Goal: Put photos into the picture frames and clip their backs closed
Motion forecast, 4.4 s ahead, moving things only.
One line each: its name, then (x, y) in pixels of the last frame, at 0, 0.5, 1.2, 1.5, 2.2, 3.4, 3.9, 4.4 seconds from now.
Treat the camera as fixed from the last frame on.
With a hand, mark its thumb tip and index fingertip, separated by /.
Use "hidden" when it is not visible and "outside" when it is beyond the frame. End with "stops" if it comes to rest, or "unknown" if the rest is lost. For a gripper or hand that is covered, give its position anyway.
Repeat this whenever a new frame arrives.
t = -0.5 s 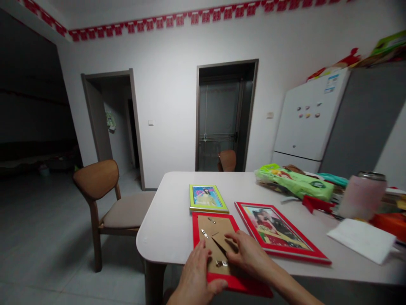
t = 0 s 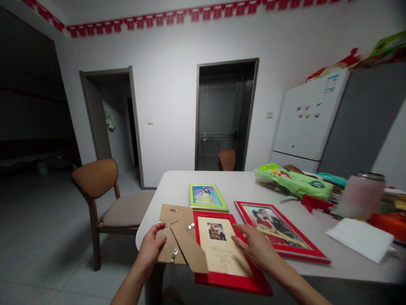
red picture frame: (225, 247) (228, 246) (234, 243) (230, 249) stops
brown backing board of the red frame: (180, 237) (178, 242) (178, 249) stops
purple wedding photo: (221, 246) (217, 239) (211, 229) (186, 238) (199, 227) (224, 228) (215, 222) (229, 243)
left hand: (168, 236)/(167, 225) (166, 243)/(165, 227) (191, 225)/(195, 212) (166, 228)/(162, 221) (180, 228)/(175, 222) (228, 274)/(223, 234) (211, 225)/(210, 216) (208, 261)/(201, 237)

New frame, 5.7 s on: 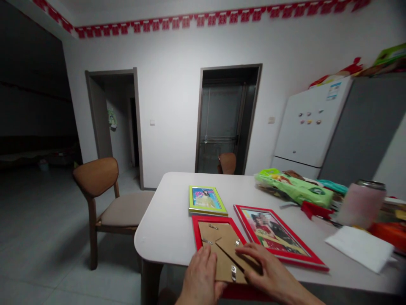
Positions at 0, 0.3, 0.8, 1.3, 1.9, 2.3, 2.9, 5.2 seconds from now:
brown backing board of the red frame: (223, 248) (221, 245) (215, 242) (215, 242) (215, 242) (215, 242) (215, 242) hidden
left hand: (220, 287)/(216, 254) (224, 279)/(217, 254) (218, 304)/(215, 272) (223, 298)/(213, 260) (220, 293)/(213, 264) (217, 296)/(212, 258) (216, 297)/(209, 270) (210, 221)/(205, 218)
right hand: (248, 269)/(233, 251) (241, 268)/(229, 252) (230, 262)/(224, 250) (230, 241)/(229, 245) (222, 276)/(216, 278) (213, 251)/(205, 248) (203, 242)/(194, 242) (212, 213)/(208, 207)

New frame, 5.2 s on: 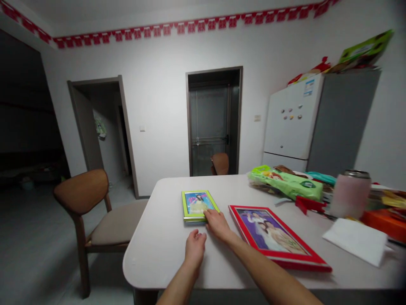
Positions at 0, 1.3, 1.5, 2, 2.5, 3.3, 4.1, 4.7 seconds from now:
lime green picture frame: (200, 204) (213, 266) (212, 267) stops
brown backing board of the green frame: hidden (213, 263) (212, 265) (210, 263) (208, 262) (208, 262) (205, 257) (167, 257)
blue photo of a woman in a gown: (200, 203) hidden hidden hidden hidden hidden hidden (210, 256)
left hand: (205, 231)/(200, 228) outside/(238, 295) outside/(232, 296) outside/(208, 284) outside/(206, 282) outside/(202, 275) (207, 304)/(200, 265) (157, 258)/(155, 247)
right hand: (207, 222)/(203, 215) (237, 264)/(228, 251) (237, 265)/(231, 258) (225, 248)/(226, 254) (192, 255)/(192, 261) (200, 234)/(199, 234) (213, 260)/(208, 251) (217, 248)/(215, 238)

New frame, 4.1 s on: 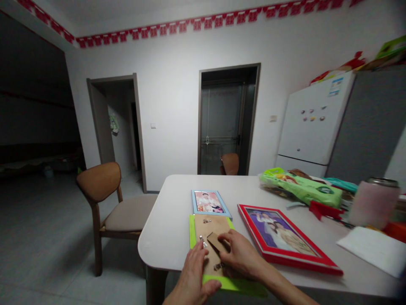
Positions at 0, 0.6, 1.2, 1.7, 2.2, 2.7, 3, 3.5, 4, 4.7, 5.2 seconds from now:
brown backing board of the green frame: (216, 244) (183, 239) (171, 242) (162, 241) (162, 241) (162, 241) (162, 241) (162, 241) (162, 241) (162, 241) (166, 238)
blue photo of a woman in a gown: hidden (219, 247) (219, 249) (220, 241) (193, 236) (189, 246) (189, 246) (195, 223) (227, 245) (221, 250) (223, 250)
left hand: (215, 286)/(210, 252) (171, 242)/(168, 233) (157, 240)/(156, 234) (223, 269)/(216, 240) (188, 235)/(189, 221) (169, 259)/(172, 248) (169, 260)/(172, 248) (190, 245)/(194, 229) (202, 249)/(193, 232) (198, 281)/(198, 250) (156, 268)/(159, 246)
right hand: (222, 249)/(217, 242) (226, 240)/(224, 232) (238, 245)/(233, 228) (237, 230)/(239, 216) (239, 237)/(235, 224) (240, 247)/(235, 240) (218, 242)/(215, 231) (204, 220)/(200, 218) (238, 233)/(229, 221) (227, 234)/(228, 235) (170, 263)/(171, 243)

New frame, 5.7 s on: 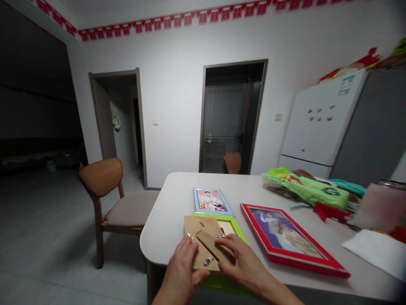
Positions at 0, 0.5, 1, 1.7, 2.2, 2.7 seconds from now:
brown backing board of the green frame: (207, 241) (224, 245) (223, 248) stops
left hand: (203, 272)/(200, 244) (219, 270)/(219, 266) (230, 302)/(221, 266) (228, 299)/(217, 260) (227, 303)/(215, 258) (226, 299)/(214, 255)
right hand: (224, 260)/(214, 243) (240, 267)/(230, 255) (239, 244)/(237, 248) (240, 243)/(237, 251) (215, 228)/(211, 232) (213, 218)/(214, 220)

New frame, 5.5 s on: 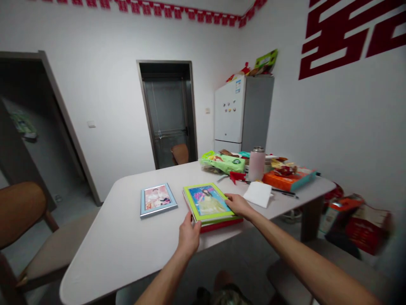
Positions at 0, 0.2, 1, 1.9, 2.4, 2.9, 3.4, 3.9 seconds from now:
light blue picture frame: (157, 199) (157, 199) (153, 243) (153, 244) (150, 248) stops
left hand: (198, 221)/(195, 211) (178, 219)/(172, 206) (171, 272)/(175, 251) (139, 288)/(132, 263) (149, 292)/(149, 275) (148, 291)/(146, 279) (148, 293)/(145, 280) (148, 295)/(145, 279)
right hand: (227, 199)/(223, 196) (217, 195)/(216, 189) (186, 251)/(186, 234) (170, 282)/(156, 255) (162, 264)/(151, 265) (145, 251)/(142, 249) (160, 235)/(156, 233) (160, 227)/(159, 228)

